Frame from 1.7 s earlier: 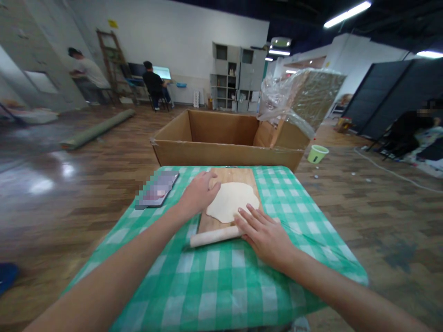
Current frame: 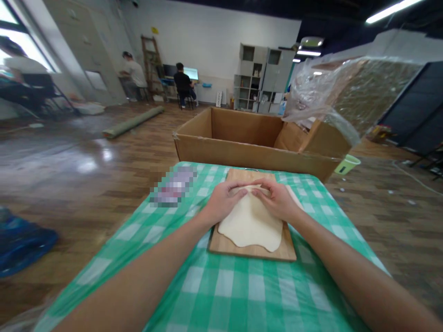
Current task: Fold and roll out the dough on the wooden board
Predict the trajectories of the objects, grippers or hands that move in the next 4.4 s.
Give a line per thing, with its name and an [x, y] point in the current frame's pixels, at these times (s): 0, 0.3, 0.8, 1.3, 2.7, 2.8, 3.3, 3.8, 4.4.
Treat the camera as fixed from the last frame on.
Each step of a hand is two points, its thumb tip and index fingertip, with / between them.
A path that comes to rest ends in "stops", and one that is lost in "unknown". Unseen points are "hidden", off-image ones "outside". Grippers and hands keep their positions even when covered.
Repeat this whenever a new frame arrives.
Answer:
flat sheet of pale dough: [251, 219] [251, 220] [251, 222] [251, 213] [251, 212] [250, 212] [249, 211] stops
left hand: [247, 190]/[250, 186] [248, 190]/[249, 190] [250, 193]/[249, 193] [244, 188]/[244, 188] [250, 203]/[249, 188] [250, 204]/[249, 188] [250, 224]/[252, 193] [249, 233]/[252, 194] [240, 231]/[251, 195]
right hand: [254, 190]/[250, 185] [254, 193]/[248, 189] [254, 196]/[250, 197] [260, 187]/[259, 192] [251, 202]/[251, 187] [252, 203]/[250, 187] [250, 227]/[250, 192] [253, 234]/[250, 193] [245, 232]/[248, 192]

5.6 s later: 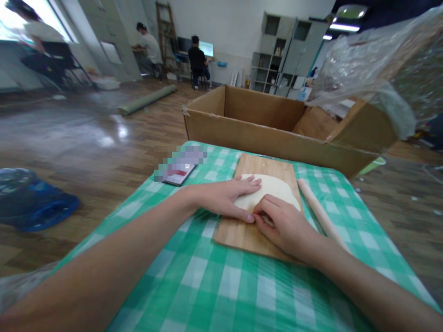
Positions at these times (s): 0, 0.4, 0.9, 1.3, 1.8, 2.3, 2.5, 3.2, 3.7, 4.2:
left hand: [253, 222]/[264, 187] [254, 219]/[265, 188] [255, 218]/[265, 188] [250, 228]/[264, 188] [250, 221]/[245, 207] [250, 218]/[244, 220] [251, 217]/[250, 210] [243, 218]/[242, 206] [238, 220]/[240, 207] [240, 217]/[238, 204]
right hand: [258, 217]/[259, 223] [258, 222]/[262, 223] [262, 214]/[257, 219] [256, 218]/[257, 223] [256, 214]/[258, 219] [256, 215]/[257, 217] [254, 213]/[257, 216] [248, 212]/[247, 216] [243, 211]/[247, 212] [249, 218]/[240, 213]

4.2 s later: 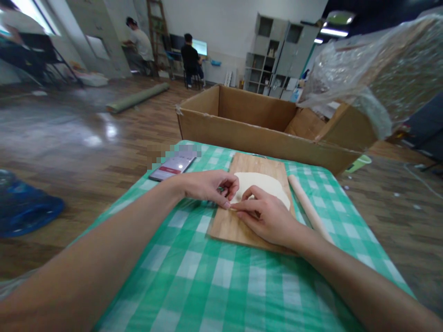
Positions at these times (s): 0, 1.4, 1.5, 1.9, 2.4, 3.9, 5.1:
left hand: [232, 212]/[231, 200] [263, 212]/[259, 212] [264, 212]/[259, 212] [264, 211]/[263, 213] [268, 218]/[270, 220] [260, 207]/[262, 187] [253, 209]/[260, 186]
right hand: [241, 214]/[233, 209] [272, 223]/[272, 216] [273, 220]/[274, 220] [273, 217]/[277, 216] [283, 223]/[287, 216] [261, 213]/[276, 209] [270, 215]/[257, 212]

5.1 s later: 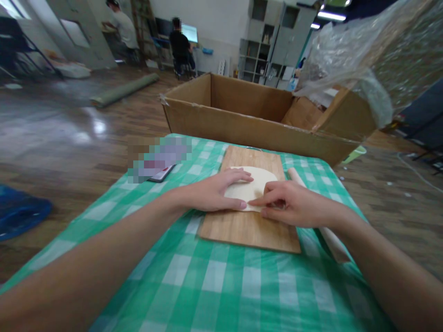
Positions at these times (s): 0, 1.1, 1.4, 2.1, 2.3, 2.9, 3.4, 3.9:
flat sheet of pale dough: [252, 189] [248, 190] [249, 191] [251, 191] [253, 189] [241, 198] [251, 204] [251, 203]
left hand: [247, 205]/[254, 180] [235, 209]/[255, 181] [232, 209]/[248, 175] [242, 183]/[232, 171] [240, 178]/[233, 172] [226, 182]/[229, 173] [239, 177]/[232, 174] [246, 178]/[243, 172]
right hand: [265, 211]/[251, 209] [265, 219]/[267, 223] [275, 203]/[269, 201] [266, 184]/[273, 182] [265, 170]/[269, 172] [268, 215]/[257, 172] [267, 183]/[272, 171] [268, 177]/[268, 178]

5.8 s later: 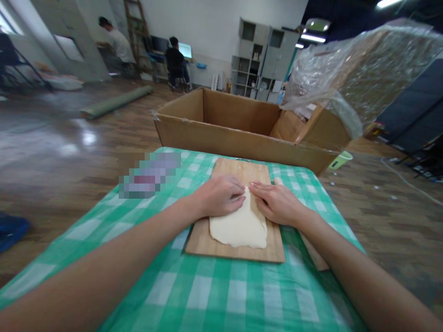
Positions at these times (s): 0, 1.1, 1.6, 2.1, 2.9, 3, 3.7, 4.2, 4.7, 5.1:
flat sheet of pale dough: [239, 219] [237, 217] [238, 219] [238, 220] [233, 226] [234, 226] [235, 219] [236, 222] stops
right hand: [258, 199]/[246, 191] [244, 207]/[234, 189] [241, 206]/[231, 188] [248, 194]/[245, 190] [244, 191]/[246, 199] [245, 191]/[247, 199] [251, 192]/[250, 194] [253, 192]/[249, 193] [262, 200]/[250, 199] [252, 207]/[237, 193]

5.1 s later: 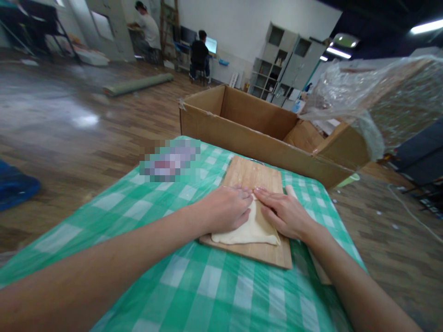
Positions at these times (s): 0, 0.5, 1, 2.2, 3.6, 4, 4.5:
left hand: [252, 211]/[254, 203] [250, 212]/[252, 202] [250, 211]/[252, 202] [240, 192]/[239, 194] [230, 192]/[236, 189] [238, 187]/[228, 194] [233, 188]/[232, 189]
right hand: [264, 209]/[251, 193] [272, 198]/[264, 193] [268, 198]/[264, 201] [254, 209]/[250, 192] [252, 212]/[241, 197] [252, 213]/[240, 197] [255, 207]/[246, 193]

